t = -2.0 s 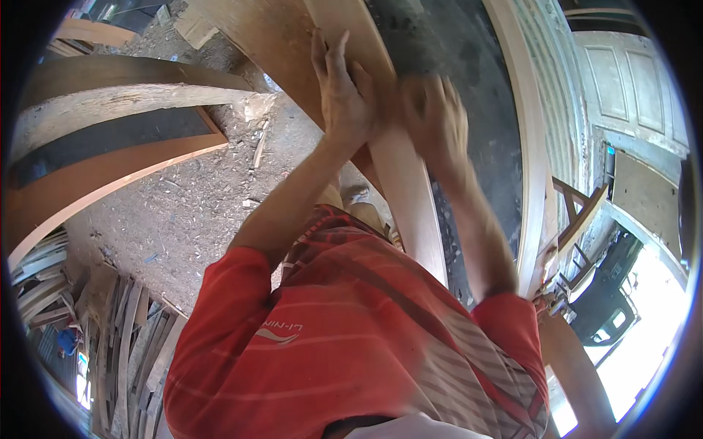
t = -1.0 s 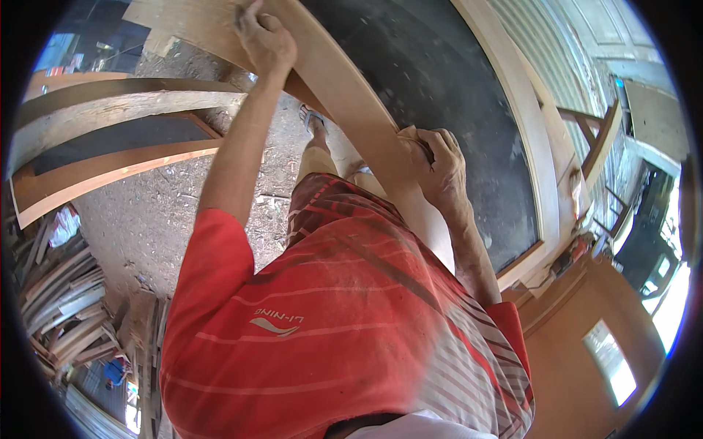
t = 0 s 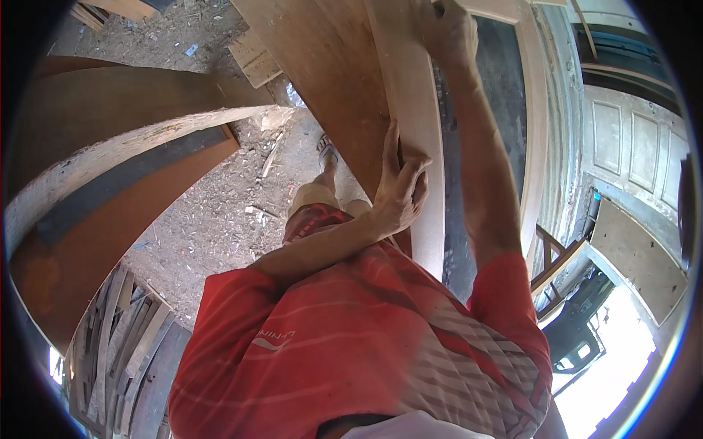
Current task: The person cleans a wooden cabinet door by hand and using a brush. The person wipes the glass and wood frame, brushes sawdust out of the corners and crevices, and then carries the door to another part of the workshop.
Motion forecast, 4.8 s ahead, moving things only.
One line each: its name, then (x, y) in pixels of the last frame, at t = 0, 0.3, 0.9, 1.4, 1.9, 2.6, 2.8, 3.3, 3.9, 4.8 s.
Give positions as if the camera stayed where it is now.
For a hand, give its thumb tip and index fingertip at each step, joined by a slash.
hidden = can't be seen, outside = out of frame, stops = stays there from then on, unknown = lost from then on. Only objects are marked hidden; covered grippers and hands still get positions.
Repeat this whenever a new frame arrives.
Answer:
wooden sanding block wrapped in sandpaper: (431, 11) (436, 61) (432, 322) (418, 331) (423, 355) (431, 352) (429, 349) (429, 352) (425, 346) (375, 283)
left hand: (416, 172)/(428, 161) (411, 163)/(409, 137) (384, 107)/(366, 85) (404, 106)/(380, 81) (411, 115)/(385, 98) (409, 106)/(384, 99) (402, 103)/(379, 90) (425, 142)/(416, 107) (427, 349)/(437, 339) (388, 273)/(392, 265)
right hand: (416, 5)/(429, 14) (434, 55)/(438, 56) (427, 322)/(433, 321) (416, 332)/(416, 335) (429, 355)/(426, 357) (430, 354)/(437, 358) (424, 348)/(433, 350) (424, 351)/(432, 354) (412, 350)/(429, 352) (405, 339)/(431, 345)

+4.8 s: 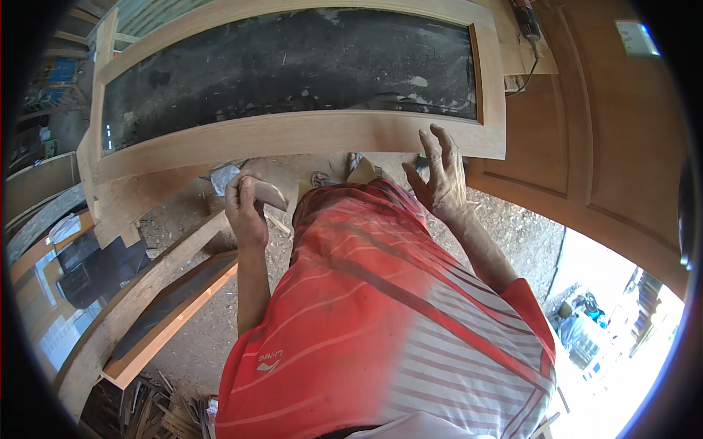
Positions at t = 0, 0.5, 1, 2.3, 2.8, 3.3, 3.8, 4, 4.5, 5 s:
wooden sanding block wrapped in sandpaper: (267, 194) (287, 201) (322, 184) (344, 168) (335, 149) (356, 95) (404, 92) (426, 80) (413, 60) (441, 21)
left hand: (247, 181)/(247, 172) (267, 185)/(270, 175) (312, 160)/(316, 149) (337, 136)/(337, 130) (317, 125)/(321, 119) (328, 80)/(331, 60) (412, 97)/(388, 76) (431, 86)/(413, 65) (421, 68)/(400, 47) (239, 120)/(227, 119)
right hand: (406, 168)/(421, 129) (473, 149)/(499, 128) (481, 127)/(503, 110) (485, 108)/(510, 87) (474, 49)/(494, 35) (407, 45)/(407, 13) (418, 109)/(412, 95) (437, 104)/(431, 88) (420, 82)/(419, 62) (450, 26)/(444, 15)

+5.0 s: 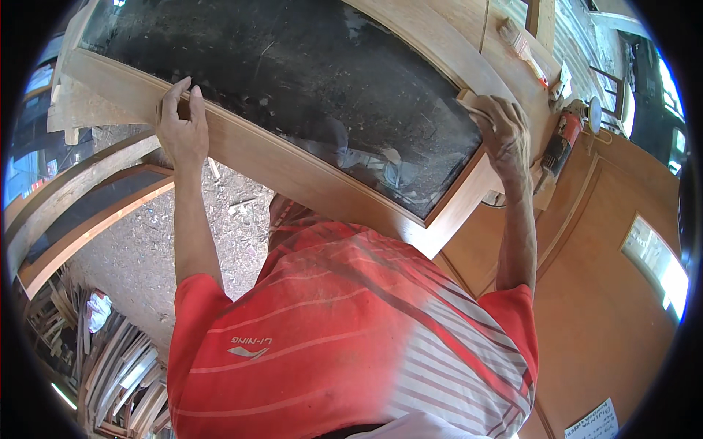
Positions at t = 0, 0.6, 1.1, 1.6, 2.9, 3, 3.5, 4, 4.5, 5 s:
wooden sanding block wrapped in sandpaper: (472, 104) (451, 81) (403, 39) outside hidden outside outside (456, 82) (474, 105) (380, 19)
left hand: (195, 88)/(187, 79) (194, 89)/(191, 82) (199, 90)/(196, 86) (205, 97)/(192, 77) (130, 66)/(118, 58) (131, 65)/(119, 58) (123, 70)/(116, 65) (116, 64)/(111, 62) stops
right hand: (477, 116)/(481, 100) (452, 93)/(457, 78) (407, 51)/(411, 39) outside unknown

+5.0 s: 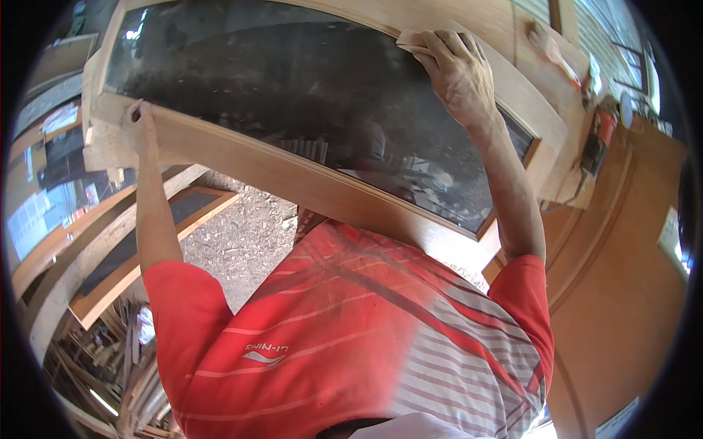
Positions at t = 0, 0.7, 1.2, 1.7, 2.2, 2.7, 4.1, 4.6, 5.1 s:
wooden sanding block wrapped in sandpaper: (415, 42) outside outside (138, 1) (124, 20) (118, 50) (119, 54) (129, 45) (121, 53)
left hand: (144, 103)/(139, 101) (160, 107)/(154, 105) (160, 106)/(152, 103) (155, 115)/(145, 109) (102, 72)/(102, 70) (104, 70)/(106, 69) stops
right hand: (420, 56)/(422, 38) outside outside (138, 5)/outside (123, 25)/(128, 18) (114, 51)/(124, 48) (112, 52)/(127, 51) (123, 36)/(136, 36) (114, 49)/(130, 46)

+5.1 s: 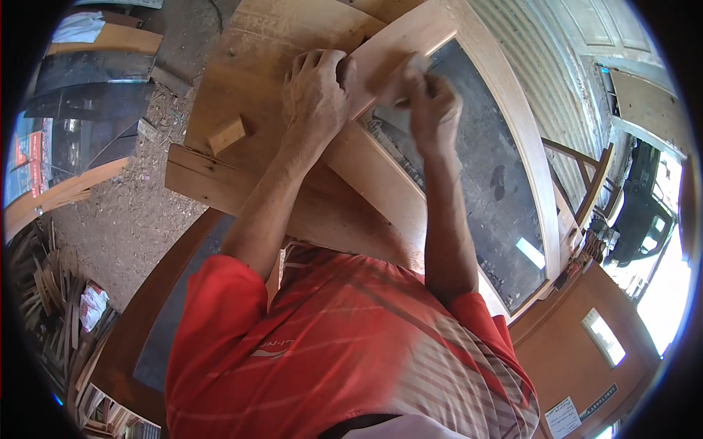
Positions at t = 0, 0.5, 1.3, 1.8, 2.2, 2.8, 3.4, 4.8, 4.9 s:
wooden sanding block wrapped in sandpaper: (400, 79) (381, 107) (426, 59) (420, 64) (371, 94) (377, 121) (410, 87) (425, 78) (449, 50)
right hand: (410, 70)/(412, 82) (391, 102)/(401, 109) (431, 53)/(436, 70) (429, 50)/(436, 64) (383, 87)/(395, 89) (382, 132)/(374, 117) (409, 97)/(410, 78) (411, 88)/(416, 75) (440, 59)/(448, 51)

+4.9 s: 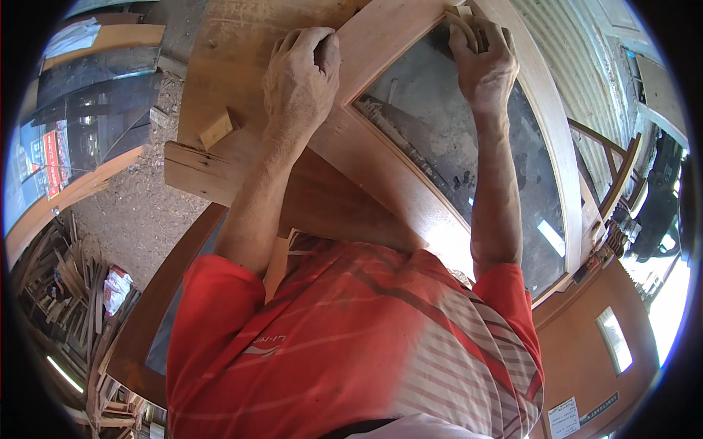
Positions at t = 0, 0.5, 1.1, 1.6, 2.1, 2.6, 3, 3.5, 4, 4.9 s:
wooden sanding block wrapped in sandpaper: (462, 22) (543, 110) (576, 172) (577, 221) (557, 267) (506, 309) (499, 297) (502, 301) (507, 306) (515, 304)
left hand: (333, 40)/(329, 34) (339, 37)/(332, 29) (329, 33)/(309, 21) (338, 42)/(288, 19) (315, 52)/(263, 33) (327, 46)/(277, 23) (444, 236)/(481, 217) (449, 243)/(485, 239) (444, 236)/(479, 231) (452, 247)/(483, 243)
right hand: (452, 32)/(461, 23) outside (575, 171)/(575, 175) (576, 223)/(579, 222) (556, 267)/(556, 264) (514, 312)/(509, 310) (505, 300)/(501, 297) (509, 306)/(503, 301) (516, 311)/(513, 306) (521, 302)/(515, 299)

